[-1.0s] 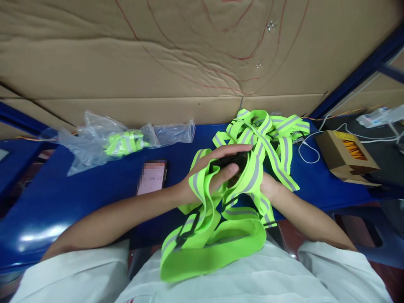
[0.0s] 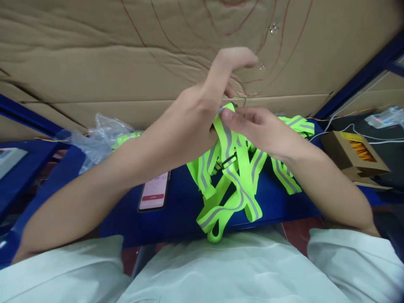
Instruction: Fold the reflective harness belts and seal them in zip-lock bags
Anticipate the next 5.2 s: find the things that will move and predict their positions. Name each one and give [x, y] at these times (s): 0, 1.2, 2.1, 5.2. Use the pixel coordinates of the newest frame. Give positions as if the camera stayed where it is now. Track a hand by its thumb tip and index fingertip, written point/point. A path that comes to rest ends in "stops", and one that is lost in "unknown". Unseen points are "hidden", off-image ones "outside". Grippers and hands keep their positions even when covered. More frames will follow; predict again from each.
neon green reflective harness belt: [229, 168] [216, 171] [225, 142] [236, 163]
right hand: [219, 109]/[233, 135] [238, 137]/[244, 134] [298, 68]/[252, 65] [257, 158]/[235, 105]

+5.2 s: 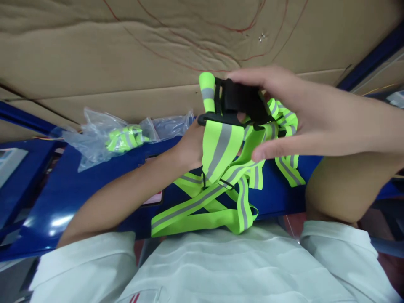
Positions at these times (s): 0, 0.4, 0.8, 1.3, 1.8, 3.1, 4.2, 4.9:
neon green reflective harness belt: [224, 160] [235, 160] [243, 167] [241, 168] [240, 169] [238, 192] [220, 192] [224, 186]
right hand: [249, 153]/[219, 85] [261, 126]/[231, 93] [257, 138]/[232, 106] [254, 126]/[244, 137] unknown

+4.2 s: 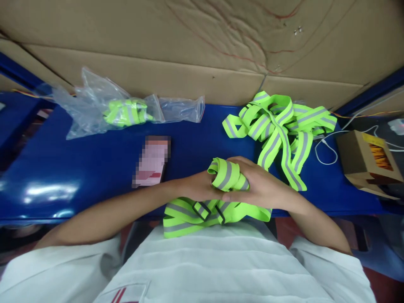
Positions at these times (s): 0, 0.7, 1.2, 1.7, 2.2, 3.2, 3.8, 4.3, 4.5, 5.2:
neon green reflective harness belt: [226, 185] [233, 180] [235, 172] [233, 169] [228, 172] [231, 180] [226, 179] [220, 171] [223, 172] [232, 169]
left hand: [235, 202]/[233, 193] [237, 210]/[245, 190] [233, 194]/[234, 190] [234, 190]/[234, 180] [234, 192]/[233, 185] [233, 204]/[231, 198] [232, 195]/[217, 194] [227, 180]/[226, 177] [231, 183]/[227, 180] [227, 184]/[222, 185]
right hand: [225, 195]/[220, 173] [234, 167]/[232, 157] [239, 165]/[240, 163] [241, 157]/[243, 148] [223, 185]/[229, 138] [237, 183]/[223, 160] [231, 205]/[222, 147] [216, 199]/[221, 147] [224, 183]/[222, 148] [230, 174]/[229, 148]

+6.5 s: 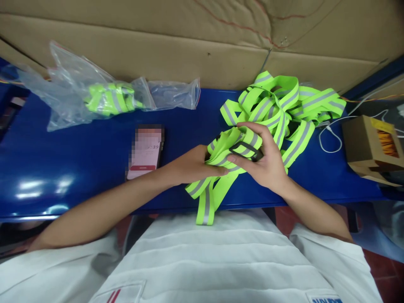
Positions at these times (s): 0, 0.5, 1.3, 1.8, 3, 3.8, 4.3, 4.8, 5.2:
neon green reflective harness belt: [234, 151] [231, 155] [229, 156] [229, 158] [232, 159] [233, 163] [239, 167] [236, 161] [235, 159]
left hand: [230, 173]/[229, 158] [229, 173]/[224, 174] [237, 173]/[214, 178] [233, 181]/[227, 176] [232, 180]/[228, 179] [225, 174]/[223, 178] [221, 171]/[224, 179] [227, 181]/[218, 183] [227, 186]/[225, 175]
right hand: [227, 159]/[238, 125] [225, 166]/[233, 128] [235, 169]/[230, 130] [222, 165]/[229, 134] [227, 178]/[228, 145] [225, 186]/[230, 134] [231, 183]/[237, 149] [226, 173]/[234, 136] [231, 160]/[237, 135]

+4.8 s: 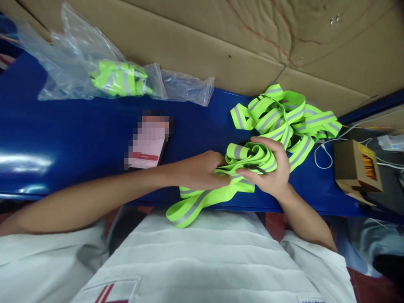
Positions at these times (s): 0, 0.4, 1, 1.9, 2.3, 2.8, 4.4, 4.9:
neon green reflective harness belt: [246, 164] [244, 162] [248, 163] [236, 156] [234, 159] [247, 157] [293, 136] [298, 134]
left hand: [233, 182]/[223, 183] [233, 187]/[230, 176] unknown
right hand: [235, 174]/[251, 140] [243, 162]/[250, 139] [254, 160]/[248, 143] [227, 176]/[238, 133] [233, 169]/[241, 139] [245, 165]/[254, 131] [319, 130]/[305, 122] unknown

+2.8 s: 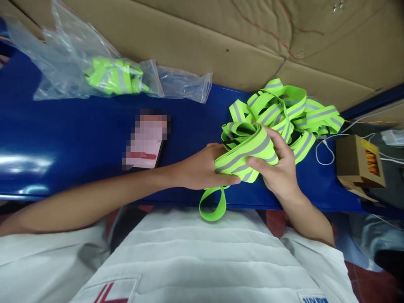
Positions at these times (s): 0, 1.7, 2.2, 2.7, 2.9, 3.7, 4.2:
neon green reflective harness belt: [246, 154] [293, 132] [298, 129] [291, 131] [272, 136] [254, 146] [249, 150]
left hand: [243, 182]/[236, 175] [242, 176]/[244, 142] [242, 158]/[238, 159] [239, 166]/[242, 145] [230, 146]/[233, 128] [243, 163]/[237, 154] [236, 169]/[236, 166]
right hand: [244, 162]/[253, 128] [320, 124]/[305, 117] unknown

